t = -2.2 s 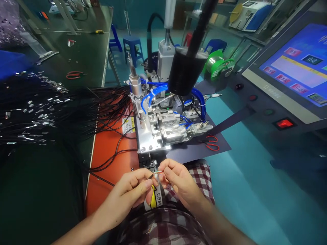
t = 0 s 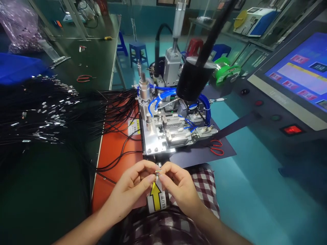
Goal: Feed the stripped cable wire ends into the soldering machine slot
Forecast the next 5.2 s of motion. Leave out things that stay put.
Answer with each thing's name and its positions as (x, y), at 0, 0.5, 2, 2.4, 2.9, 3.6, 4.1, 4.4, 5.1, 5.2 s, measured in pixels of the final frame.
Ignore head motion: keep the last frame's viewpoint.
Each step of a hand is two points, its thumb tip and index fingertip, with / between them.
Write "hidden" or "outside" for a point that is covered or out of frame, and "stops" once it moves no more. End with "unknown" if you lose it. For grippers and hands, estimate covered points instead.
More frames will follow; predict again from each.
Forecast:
left hand: (157, 174)/(160, 172) (158, 171)/(157, 175) (155, 170)/(155, 172) (156, 170)/(156, 172) (158, 172)/(156, 177) (154, 169)/(152, 175) (155, 170)/(154, 174) (154, 170)/(154, 173) (155, 171)/(153, 177) (155, 171)/(154, 177)
right hand: (159, 174)/(161, 179) (160, 171)/(163, 177) (163, 174)/(162, 175) (161, 170)/(162, 175) (164, 174)/(161, 177) (163, 175)/(158, 171) (162, 182)/(155, 174) (164, 180)/(156, 175) (162, 178)/(158, 179) (161, 175)/(160, 176)

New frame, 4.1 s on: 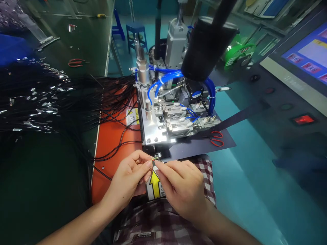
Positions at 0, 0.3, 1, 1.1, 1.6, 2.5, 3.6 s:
left hand: (154, 160)/(153, 163) (153, 160)/(152, 163) (154, 161)/(152, 166) (154, 161)/(152, 167) (155, 162)/(153, 167) stops
right hand: (161, 172)/(154, 164) (163, 170)/(155, 165) (161, 168)/(157, 169) (160, 165)/(159, 166) (157, 165)/(159, 167) (160, 168)/(161, 173) (155, 172)/(158, 177)

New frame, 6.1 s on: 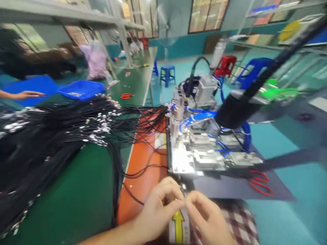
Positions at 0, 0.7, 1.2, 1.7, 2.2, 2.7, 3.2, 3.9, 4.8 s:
black cable with stripped wire ends: (133, 196) (141, 188) (142, 186) (142, 187) (142, 188) (141, 188) (140, 188) stops
left hand: (187, 203)/(186, 208) (177, 188)/(186, 186) (177, 188)/(185, 185) (176, 189)/(184, 185) stops
right hand: (186, 200)/(191, 213) (191, 182)/(194, 189) (191, 182)/(194, 190) (191, 182)/(192, 188) (191, 183)/(192, 189) (192, 184)/(193, 190) (192, 184)/(193, 191) (194, 181)/(194, 188) (188, 180)/(189, 187)

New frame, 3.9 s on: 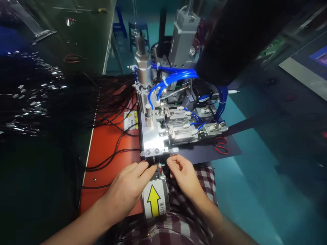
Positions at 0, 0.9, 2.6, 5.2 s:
right hand: (167, 161)/(167, 167) (161, 160)/(162, 167) (163, 169)/(164, 176) unknown

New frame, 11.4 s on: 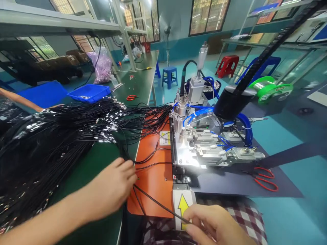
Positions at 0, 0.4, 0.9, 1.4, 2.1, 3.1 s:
black cable with stripped wire ends: (156, 202) (141, 188) (150, 182) stops
left hand: (136, 185)/(137, 188) (182, 202)/(183, 207) (193, 185)/(195, 180) (190, 185)/(192, 181) (189, 185)/(193, 182) (187, 183)/(189, 179)

